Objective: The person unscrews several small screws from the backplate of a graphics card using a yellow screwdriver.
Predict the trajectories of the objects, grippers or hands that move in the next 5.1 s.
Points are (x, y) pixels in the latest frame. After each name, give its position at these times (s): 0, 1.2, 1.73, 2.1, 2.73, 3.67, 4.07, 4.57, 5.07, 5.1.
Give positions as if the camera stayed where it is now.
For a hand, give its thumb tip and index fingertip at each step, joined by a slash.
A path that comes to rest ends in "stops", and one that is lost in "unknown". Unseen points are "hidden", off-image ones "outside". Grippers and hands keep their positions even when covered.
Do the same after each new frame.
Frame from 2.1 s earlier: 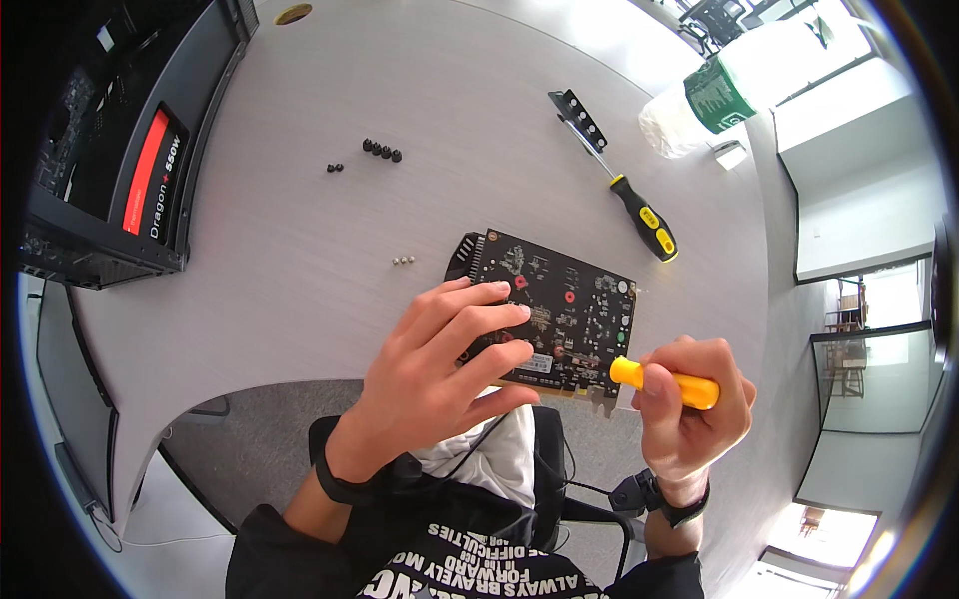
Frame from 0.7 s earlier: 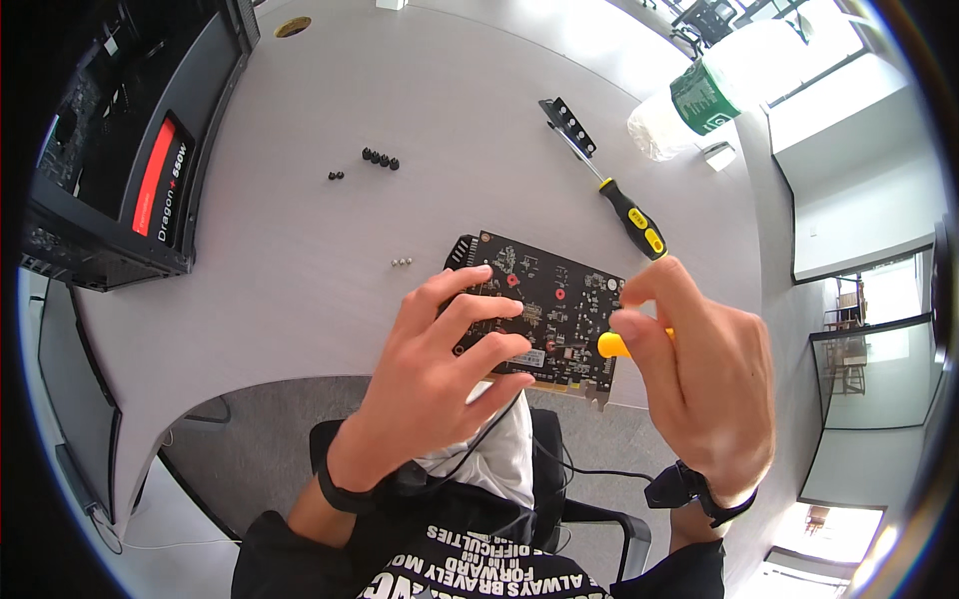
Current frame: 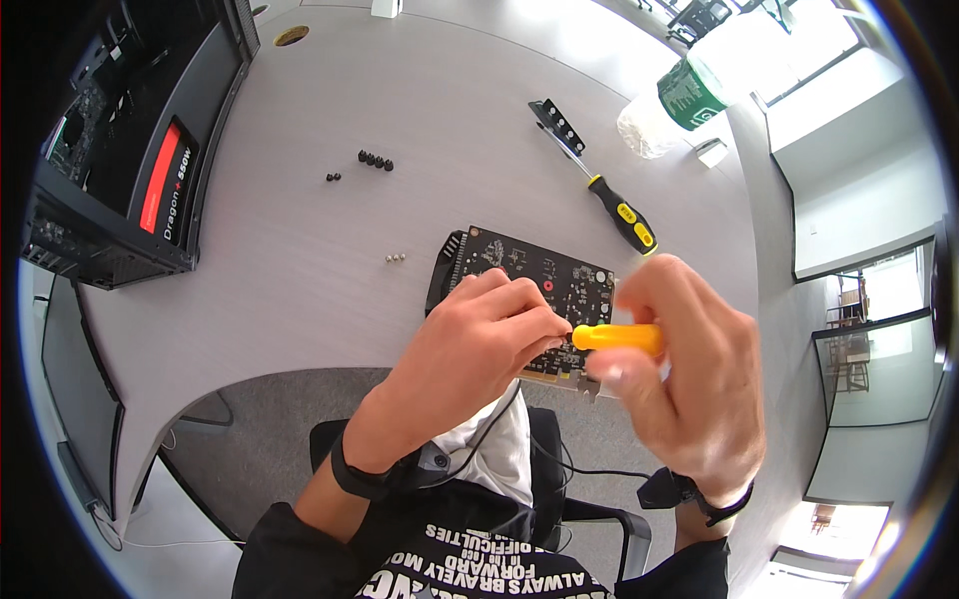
small yellow-handled screwdriver: (605, 337) (616, 337) (608, 336) (611, 338) (610, 333) (604, 355) (610, 343) (712, 315) (677, 316) (675, 316)
small silver screw: hidden hidden hidden hidden hidden hidden hidden (552, 318) (364, 260) (362, 262)
left hand: (551, 347)/(554, 333) (551, 339)/(550, 325) (550, 340)/(545, 326) (552, 341)/(542, 328) (550, 342)/(537, 328) (544, 340)/(537, 326) (546, 340)/(540, 327) (544, 325)/(535, 314) (345, 266)/(353, 252) (345, 266)/(353, 253)
right hand: (582, 339)/(628, 318) (610, 356)/(653, 323) (592, 344)/(641, 321) (599, 318)/(669, 331) (618, 330)/(675, 353) (587, 357)/(642, 332) (608, 345)/(640, 338) (728, 323)/(741, 318) (701, 321)/(695, 321) (699, 322)/(694, 322)

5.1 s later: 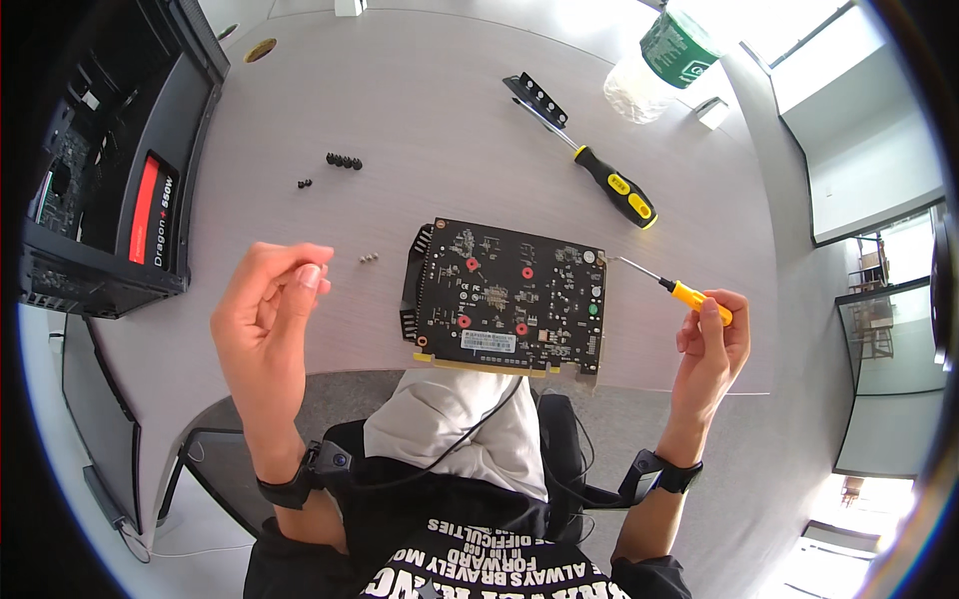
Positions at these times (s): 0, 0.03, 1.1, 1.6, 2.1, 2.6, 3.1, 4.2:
small yellow-handled screwdriver: (685, 294) (683, 294) hidden (677, 306) (675, 307) (674, 306) (672, 307) (665, 306)
small silver screw: (328, 267) (328, 268) (354, 263) (356, 261) (358, 260) (361, 258) (363, 257) (476, 259)
left hand: (315, 273)/(321, 258) (316, 273)/(322, 259) (338, 263)/(337, 261) (347, 268)/(353, 253) (333, 269)/(338, 263) (346, 266)/(348, 250) (348, 262)/(348, 254) (457, 260)/(464, 241)

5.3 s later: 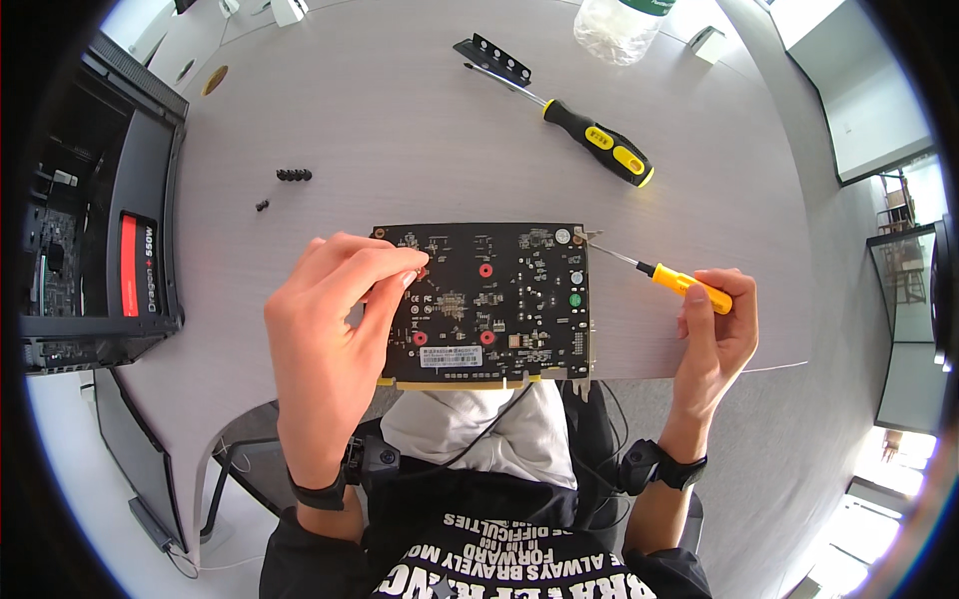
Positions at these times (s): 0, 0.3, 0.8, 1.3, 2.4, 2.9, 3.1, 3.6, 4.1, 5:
small yellow-handled screwdriver: (671, 279) (670, 277) (669, 277) (739, 292) (491, 263) (501, 270) (496, 267) (520, 270) (518, 269) (527, 272)
small silver screw: (423, 271) (421, 273) (415, 271) hidden (440, 269) stops
left hand: (396, 269)/(411, 256) (396, 273)/(410, 261) (395, 274)/(408, 247) (406, 284)/(418, 270) (426, 299)/(434, 272) (419, 299)/(430, 270) (420, 298)/(432, 268) (426, 293)/(426, 266) (428, 283)/(426, 265) (429, 273)/(425, 262)
right hand: (691, 285)/(697, 281) (690, 284)/(695, 279) (689, 281)/(694, 279) (793, 293)/(768, 286) (498, 258)/(523, 231) (508, 273)/(538, 242) (502, 271)/(533, 239) (530, 276)/(563, 240) (530, 273)/(557, 237) (536, 276)/(569, 240)

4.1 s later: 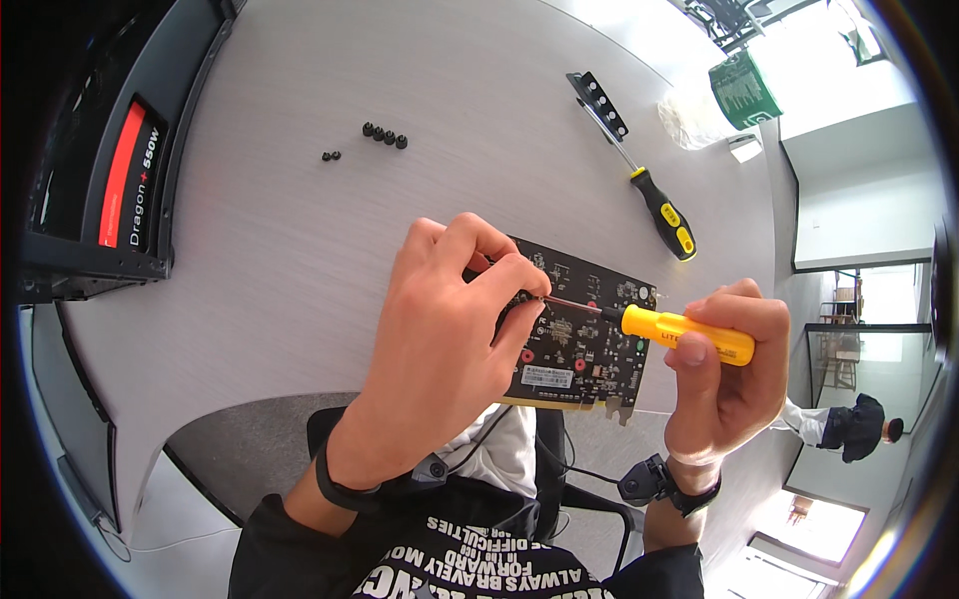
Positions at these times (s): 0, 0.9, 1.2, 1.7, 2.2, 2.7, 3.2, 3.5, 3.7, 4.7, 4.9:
small yellow-handled screwdriver: (656, 325) (663, 329) (652, 321) (644, 308) (611, 297) (626, 281) (603, 279) (588, 296) (589, 312) (634, 294) (640, 283)
left hand: (523, 304)/(534, 289) (524, 294)/(527, 284) (524, 294)/(526, 284) (529, 296)/(530, 286) (516, 294)/(537, 277) (554, 288)/(569, 269) (570, 301)/(551, 277) (590, 313)/(575, 278) (575, 328)/(577, 300) (602, 330)/(619, 277) (602, 310)/(622, 258)
right hand: (667, 331)/(696, 312) (670, 334)/(701, 315) (656, 323)/(687, 308) (614, 299)/(668, 310) (606, 307)/(652, 296) (586, 295)/(678, 296) (605, 297)/(648, 272) (583, 318)/(634, 290) (581, 336)/(638, 298) (625, 322)/(691, 303) (620, 318)/(684, 294)

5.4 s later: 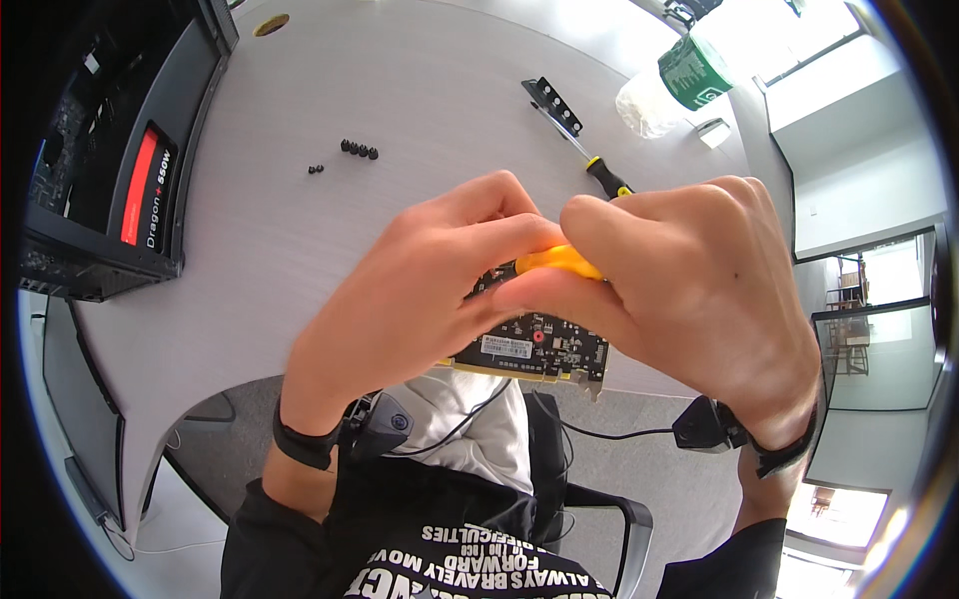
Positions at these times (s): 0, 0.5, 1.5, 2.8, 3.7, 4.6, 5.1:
small yellow-handled screwdriver: (557, 261) (555, 267) (549, 259) (561, 259) (581, 277) (567, 280) (547, 276)
left hand: (538, 282)/(556, 238) (535, 285)/(549, 245) (529, 279)/(538, 248) (503, 373)/(491, 216) (533, 386)/(518, 223) (539, 389)/(514, 220) (485, 346)/(522, 215)
right hand: (565, 290)/(624, 259) (553, 306)/(623, 259) (545, 284)/(571, 241) (557, 287)/(612, 262) (616, 288)/(616, 274) (611, 297)/(587, 268) (598, 304)/(568, 270)

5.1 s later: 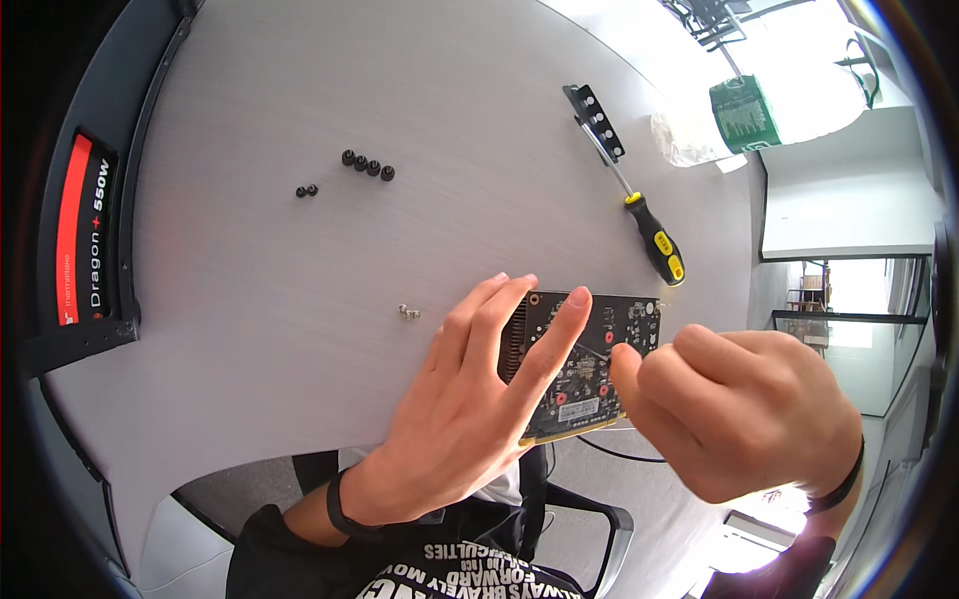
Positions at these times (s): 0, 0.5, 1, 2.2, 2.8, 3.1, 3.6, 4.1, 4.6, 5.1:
small yellow-handled screwdriver: (607, 359) (623, 359) (635, 362) (614, 359) (620, 362) (630, 362) (606, 356) stops
left hand: (509, 397)/(588, 287) (514, 395)/(597, 289) (525, 416)/(595, 290) (524, 406)/(595, 297) (523, 397)/(594, 297) (523, 397)/(593, 296) (533, 404)/(577, 296) (531, 411)/(587, 298) stops
right hand: (654, 393)/(635, 363) (682, 389)/(649, 350) (658, 383)/(655, 360) (678, 366)/(664, 343) (672, 380)/(668, 368) (680, 390)/(686, 386) (637, 391)/(657, 387) (639, 386)/(642, 367) (650, 382)/(644, 368) (656, 383)/(647, 359)

